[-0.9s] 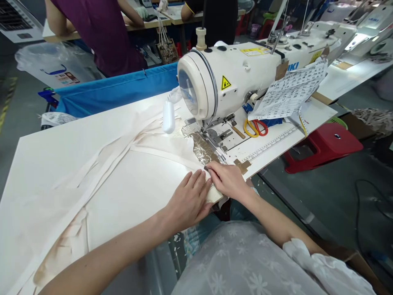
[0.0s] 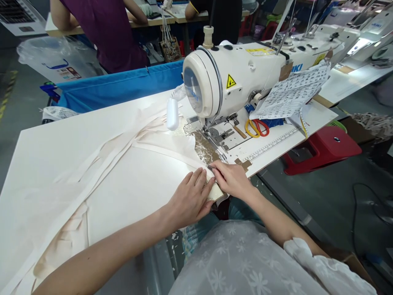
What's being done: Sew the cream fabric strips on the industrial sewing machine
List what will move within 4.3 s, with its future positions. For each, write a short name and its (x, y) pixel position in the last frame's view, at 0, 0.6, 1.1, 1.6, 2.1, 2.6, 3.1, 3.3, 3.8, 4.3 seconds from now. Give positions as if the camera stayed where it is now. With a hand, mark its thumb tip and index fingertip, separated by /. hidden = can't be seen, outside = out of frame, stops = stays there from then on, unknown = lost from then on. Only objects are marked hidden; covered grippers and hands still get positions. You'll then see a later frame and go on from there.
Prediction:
small metal blade tool: (211, 167) (215, 173) (220, 175) (225, 180) (218, 168) (211, 168) (218, 172) (218, 173) (232, 176) (216, 175)
left hand: (212, 200)/(213, 178) (213, 200)/(213, 179) (215, 201)/(219, 182) (217, 201)/(220, 184) (212, 194)/(209, 174) (213, 203)/(212, 179) (215, 202)/(217, 181) (215, 203)/(218, 183) (216, 199)/(213, 178) (214, 212)/(215, 183)
right hand: (214, 169)/(211, 169) (220, 177)/(218, 179) (224, 177)/(218, 175) (228, 184)/(224, 185) (222, 171)/(218, 169) (215, 172)/(212, 172) (223, 174)/(219, 174) (221, 175)/(217, 174) (235, 179)/(232, 182) (220, 178)/(216, 178)

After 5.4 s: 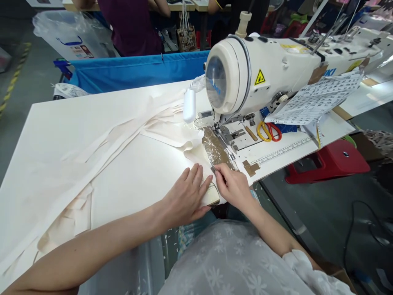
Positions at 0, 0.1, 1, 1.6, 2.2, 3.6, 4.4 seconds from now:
small metal blade tool: (214, 170) (213, 170) (227, 186) (203, 161) (208, 166) (215, 170) (216, 172)
left hand: (209, 206)/(210, 175) (209, 206)/(210, 175) (209, 198)/(204, 168) (209, 200)/(204, 171) (209, 200)/(204, 171) (212, 203)/(214, 179) (213, 203)/(216, 180)
right hand: (218, 173)/(214, 172) (217, 172)/(213, 171) (232, 191)/(227, 188) (206, 162)/(202, 161) (211, 168)/(208, 170) (219, 172)/(215, 173) (220, 176)/(216, 175)

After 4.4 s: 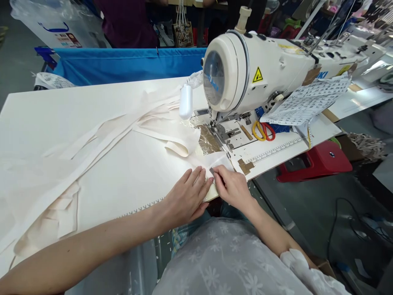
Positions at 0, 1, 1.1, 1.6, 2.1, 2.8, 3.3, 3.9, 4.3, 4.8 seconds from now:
small metal blade tool: (212, 170) (211, 170) (211, 170) (219, 175) (214, 173) (211, 168) (202, 161) (210, 166) (215, 171) (217, 171)
left hand: (208, 202)/(211, 178) (208, 200)/(211, 179) (208, 200)/(211, 179) (209, 201)/(215, 182) (210, 201)/(215, 183) (205, 189)/(204, 170) (206, 192)/(204, 172) (207, 194)/(210, 174) (207, 193)/(209, 174) (211, 194)/(215, 178)
right hand: (215, 174)/(212, 174) (214, 172)/(211, 172) (216, 174)/(212, 174) (223, 177)/(218, 177) (218, 176)/(214, 176) (214, 170)/(211, 170) (205, 163)/(200, 162) (214, 168)/(209, 167) (220, 175)/(216, 176) (221, 173)/(217, 173)

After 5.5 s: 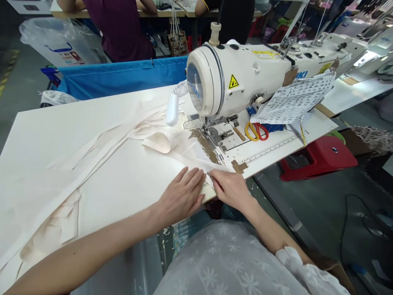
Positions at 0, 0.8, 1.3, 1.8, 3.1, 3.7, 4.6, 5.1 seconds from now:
cream fabric strip: (185, 153) (183, 152) (187, 153) (189, 154) (192, 154) (192, 154) (213, 138) (227, 196)
small metal blade tool: (210, 175) (208, 174) (214, 178) (217, 180) (222, 181) (222, 181) (202, 168) (223, 190)
left hand: (205, 193)/(206, 177) (204, 199)/(207, 179) (205, 202)/(210, 183) (205, 201)/(210, 183) (210, 201)/(213, 181) (212, 205)/(216, 185) unknown
right hand: (216, 180)/(213, 180) (213, 178)/(210, 179) (219, 179)/(214, 179) (221, 184)/(218, 186) (227, 184)/(222, 184) (226, 185)/(222, 186) (199, 175)/(208, 177) (241, 195)/(244, 191)

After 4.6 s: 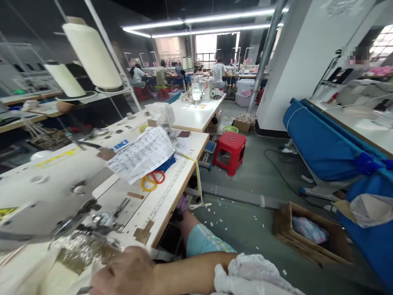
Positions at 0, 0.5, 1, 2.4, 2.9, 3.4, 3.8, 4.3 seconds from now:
cream fabric strip: (34, 270) outside outside outside outside stops
small metal blade tool: (85, 290) (126, 289) (166, 287) hidden outside outside outside outside
right hand: outside/(103, 291) (146, 272)/(154, 258) (168, 293)/(168, 294) outside/(170, 293) outside outside outside outside

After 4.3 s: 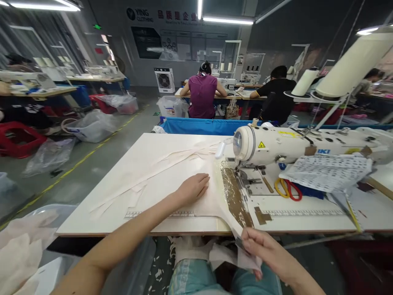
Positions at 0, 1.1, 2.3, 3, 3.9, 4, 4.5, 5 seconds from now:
cream fabric strip: (218, 201) (223, 224) (224, 218) (226, 219) (225, 221) (225, 221) (225, 222) (225, 224)
small metal blade tool: (239, 242) (223, 191) (225, 194) (230, 205) (228, 200) (227, 200) (229, 206) (231, 208)
left hand: (208, 186)/(210, 181) (220, 216)/(222, 200) (220, 214)/(222, 199) (219, 213)/(223, 199) (219, 215)/(222, 200) (218, 215)/(222, 201) (219, 216)/(223, 203) (221, 219)/(227, 209)
right hand: (241, 239)/(248, 249) (224, 193)/(222, 192) (227, 197)/(225, 196) (232, 207)/(230, 207) (231, 203)/(229, 202) (229, 203)/(226, 202) (231, 210)/(228, 212) (233, 211)/(230, 211)

